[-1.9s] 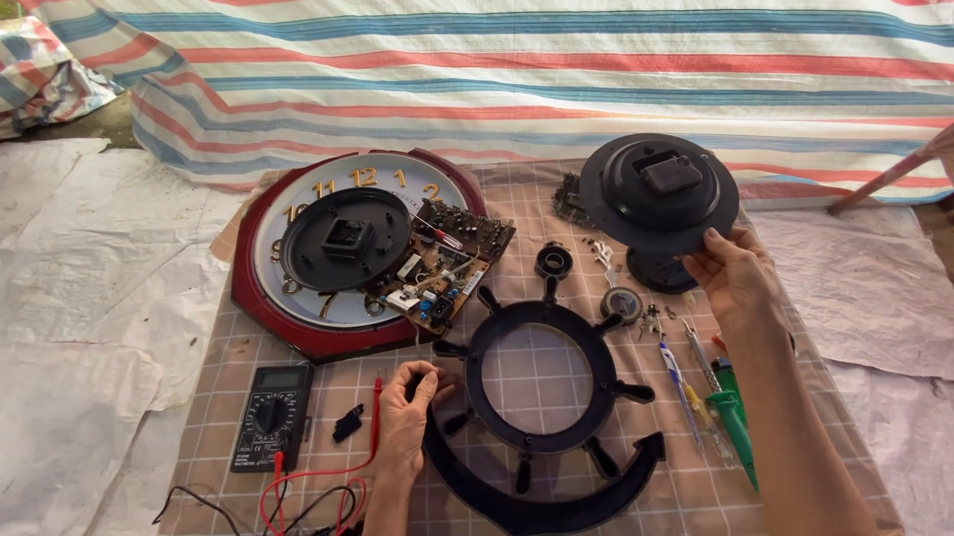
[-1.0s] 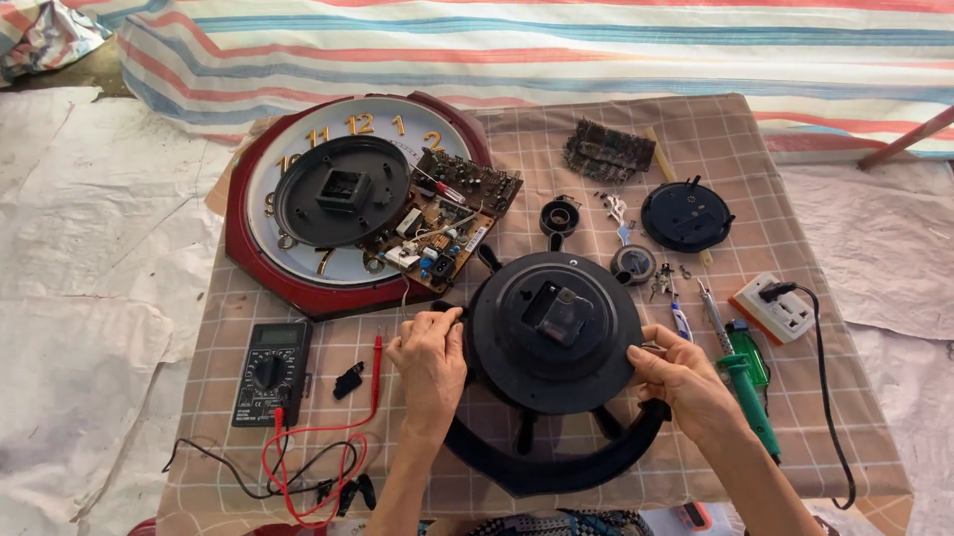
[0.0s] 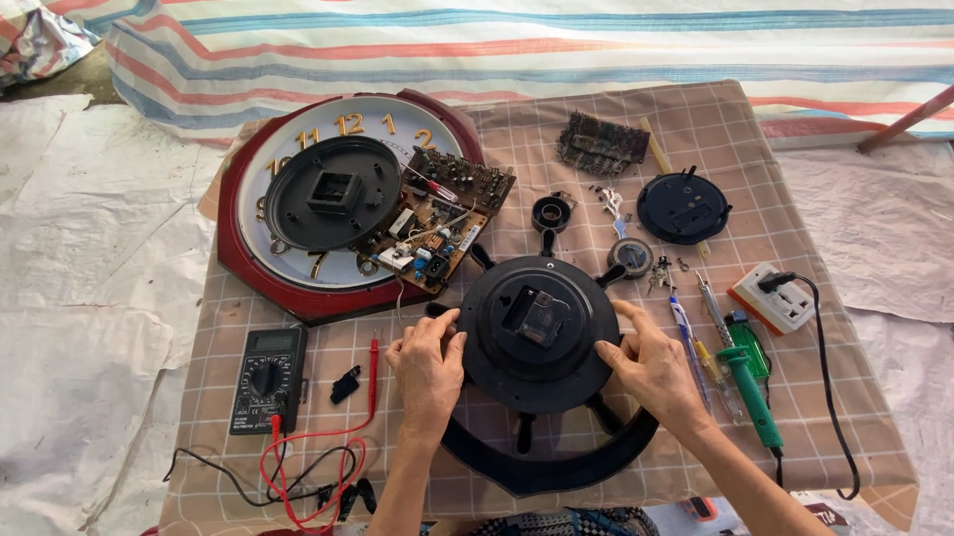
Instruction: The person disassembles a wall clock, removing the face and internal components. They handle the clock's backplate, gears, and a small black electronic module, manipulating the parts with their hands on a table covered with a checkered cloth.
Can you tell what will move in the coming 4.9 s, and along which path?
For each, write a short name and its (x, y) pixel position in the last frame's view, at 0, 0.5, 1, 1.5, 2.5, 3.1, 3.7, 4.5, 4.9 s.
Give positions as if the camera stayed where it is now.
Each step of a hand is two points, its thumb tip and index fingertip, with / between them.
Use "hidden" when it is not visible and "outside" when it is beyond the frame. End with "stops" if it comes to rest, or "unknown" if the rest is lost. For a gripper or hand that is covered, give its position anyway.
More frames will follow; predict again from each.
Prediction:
black clock movement module: (537, 316) (537, 317) (543, 322) (539, 318) (544, 313) (542, 319) (551, 318) stops
smoky plastic movement cover: (544, 319) (545, 320) (550, 322) (546, 321) (550, 316) (549, 322) (558, 321) (563, 318) (566, 316)
left hand: (465, 333)/(460, 313) (466, 341)/(463, 318) (470, 344)/(464, 318) (467, 344)/(461, 320) (471, 339)/(466, 315) (468, 343)/(464, 321) (452, 367)/(445, 343) (574, 338)/(552, 303) (567, 336)/(558, 310)
right hand: (602, 346)/(610, 306) (605, 345)/(615, 305) (610, 349)/(621, 309) (605, 350)/(619, 310) (605, 348)/(619, 308) (607, 351)/(621, 313) (753, 387)/(754, 366) (655, 364)/(648, 343) (674, 381)/(668, 362)

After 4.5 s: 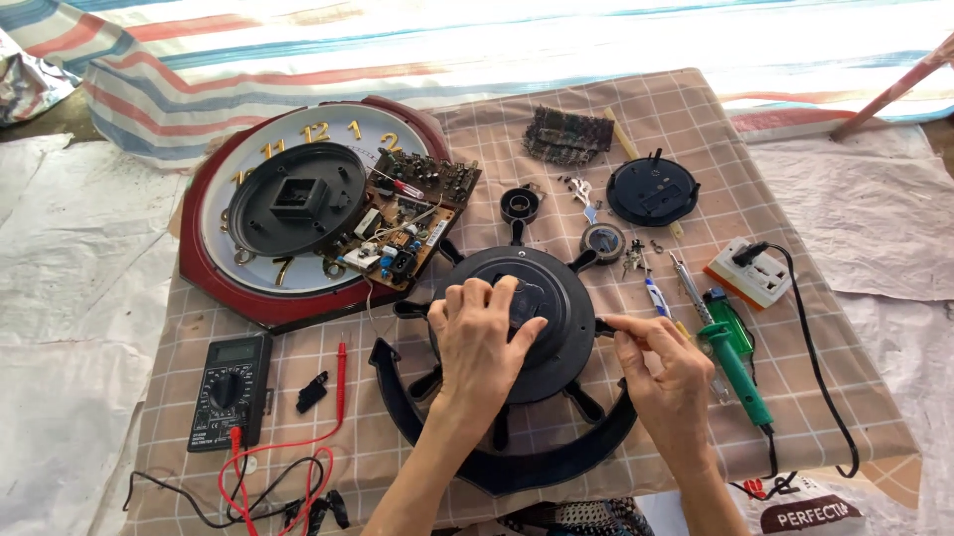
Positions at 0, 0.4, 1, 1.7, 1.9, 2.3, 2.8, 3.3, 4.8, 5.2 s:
black domed clock backplate: (516, 322) (518, 321) (518, 322) (513, 329) (514, 333) (529, 316) (444, 250) (389, 222) (397, 268) (382, 211)
black clock movement module: (517, 301) (520, 300) (514, 303) (510, 312) (511, 313) (530, 293) (441, 230) (384, 200) (392, 246) (378, 190)
smoky plastic movement cover: (525, 302) (529, 302) (522, 305) (517, 312) (519, 315) (538, 295) (449, 230) (389, 199) (398, 246) (383, 187)
left hand: (538, 324)/(513, 287) (532, 323)/(520, 295) (472, 322)/(447, 303) (453, 356)/(431, 346) (451, 359)/(431, 349) (437, 330)/(406, 304) (379, 266)/(379, 252) (331, 242)/(328, 231) (336, 304)/(339, 285) (330, 242)/(325, 230)
right hand: (618, 342)/(610, 321) (644, 362)/(636, 343) (611, 331)/(619, 298) (593, 333)/(592, 309) (587, 322)/(587, 303) (606, 304)/(599, 296) (607, 241)/(601, 249) (571, 306)/(560, 302) (614, 309)/(598, 293) (640, 239)/(642, 223)

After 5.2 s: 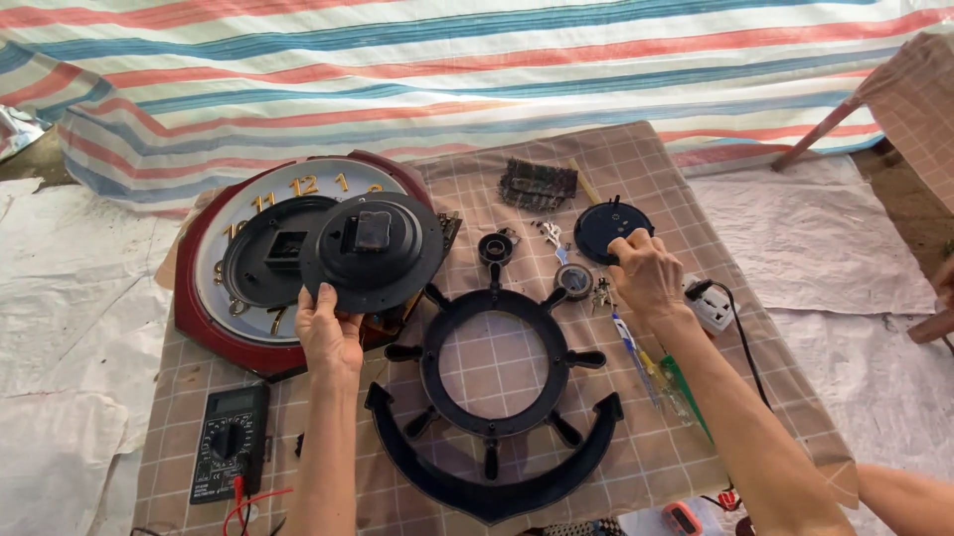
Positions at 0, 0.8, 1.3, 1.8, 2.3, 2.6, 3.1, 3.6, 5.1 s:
black domed clock backplate: (373, 252) (379, 255) (381, 256) (336, 258) (350, 243) (541, 184) (541, 184) hidden hidden
small dark blue round plate: (613, 232) (591, 260) (606, 256) (631, 240) (631, 254) stops
black clock movement module: (368, 232) (378, 236) (382, 237) (331, 237) (349, 225) (549, 156) (549, 156) hidden hidden
smoky plastic movement cover: (373, 229) (386, 234) (389, 235) (335, 235) (353, 223) (554, 154) (554, 154) hidden hidden
left hand: (322, 283)/(317, 271) (335, 282)/(323, 271) (340, 280)/(327, 272) (295, 295)/(284, 291) (319, 298)/(298, 285) (482, 286)/(447, 247) (311, 437)/(302, 417) (351, 457)/(338, 437) (359, 449)/(352, 430)
right hand: (613, 267)/(614, 253) (638, 289)/(630, 286) (653, 273)/(648, 274) (617, 267)/(630, 264) (617, 280)/(616, 272) (645, 284)/(642, 270) (726, 369)/(728, 351) (639, 313)/(636, 298) (475, 227)/(485, 209)

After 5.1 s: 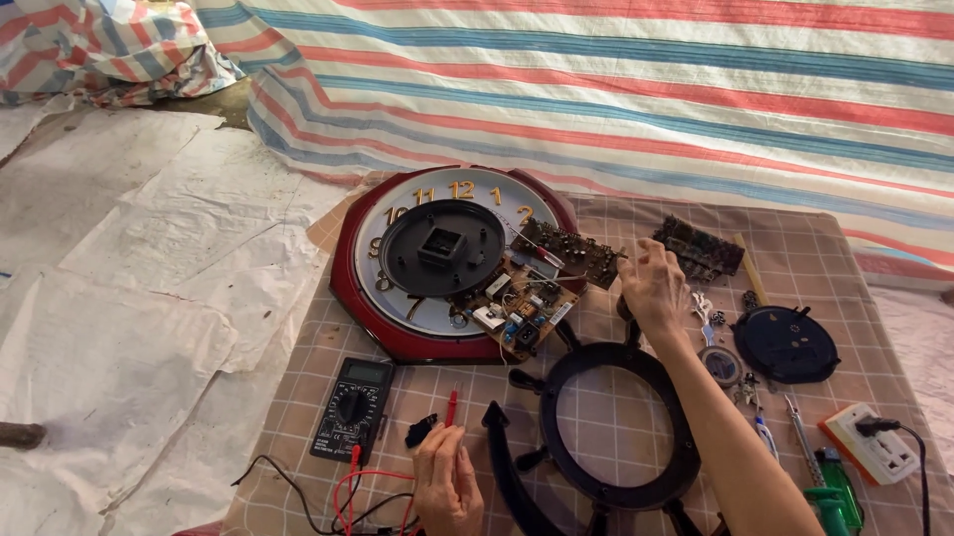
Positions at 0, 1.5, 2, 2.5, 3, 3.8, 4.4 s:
black round plate with square socket: (441, 249) (442, 248) (515, 227) (470, 244) (473, 266) stops
right hand: (620, 264)/(634, 249) (472, 276)/(467, 269) (594, 222)/(585, 221) (497, 277)/(495, 277) (609, 450)/(595, 421) (741, 476)/(745, 448) (781, 479)/(775, 459)

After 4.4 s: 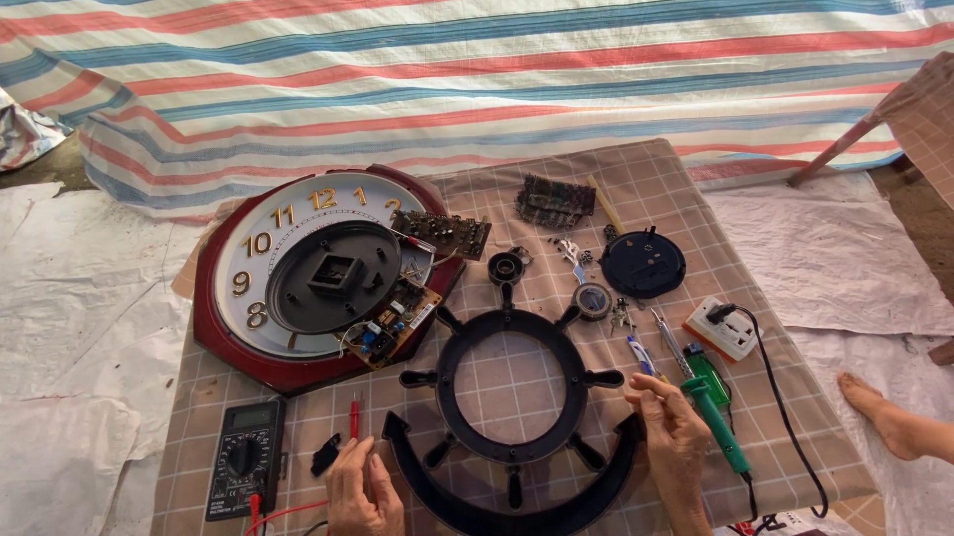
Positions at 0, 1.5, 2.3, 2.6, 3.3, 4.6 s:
black domed clock backplate: hidden (640, 390) (506, 388) (501, 384) (514, 391) (507, 387)
black clock movement module: hidden (651, 378) (518, 376) (506, 374) (518, 375) (446, 399)
smoky plastic movement cover: hidden (657, 378) (525, 379) (511, 378) (619, 376) (601, 345)
left hand: (374, 461)/(370, 447) (564, 405)/(558, 352) (445, 376)/(436, 348) (466, 369)/(463, 354) (488, 360)/(481, 359) (427, 381)/(430, 384)
right hand: (644, 396)/(638, 379) (699, 474)/(714, 403) (535, 406)/(556, 359) (499, 400)/(518, 347) (633, 392)/(629, 356) (578, 278)/(573, 269)

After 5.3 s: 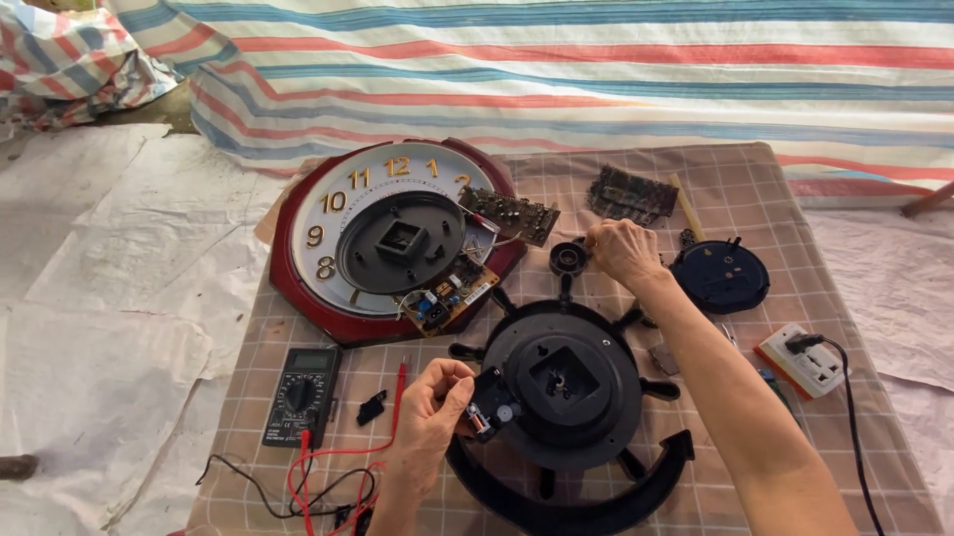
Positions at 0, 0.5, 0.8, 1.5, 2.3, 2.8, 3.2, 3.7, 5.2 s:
black clock movement module: (487, 406) (486, 413) (491, 413) (501, 413) (503, 413) (511, 406) (528, 384) (540, 381) (551, 381)
small clear plastic gear plate: (584, 246) (584, 246) (602, 252) (633, 257) (619, 254) (614, 269) (610, 277) (608, 288) (608, 288)
left hand: (472, 384)/(475, 381) (470, 391)/(474, 389) (475, 392)/(479, 390) (485, 392)/(487, 389) (486, 393)/(487, 389) (494, 384)/(498, 380) (511, 360)/(514, 358) (524, 359)/(526, 360) (543, 358)/(539, 361)
right hand: (596, 245)/(593, 246) (641, 242)/(636, 236) (612, 246)/(616, 248) (650, 245)/(657, 243) (644, 256)/(644, 243) (637, 267)/(642, 252) (625, 275)/(623, 258) (595, 406)/(560, 399) (568, 388)/(575, 397)

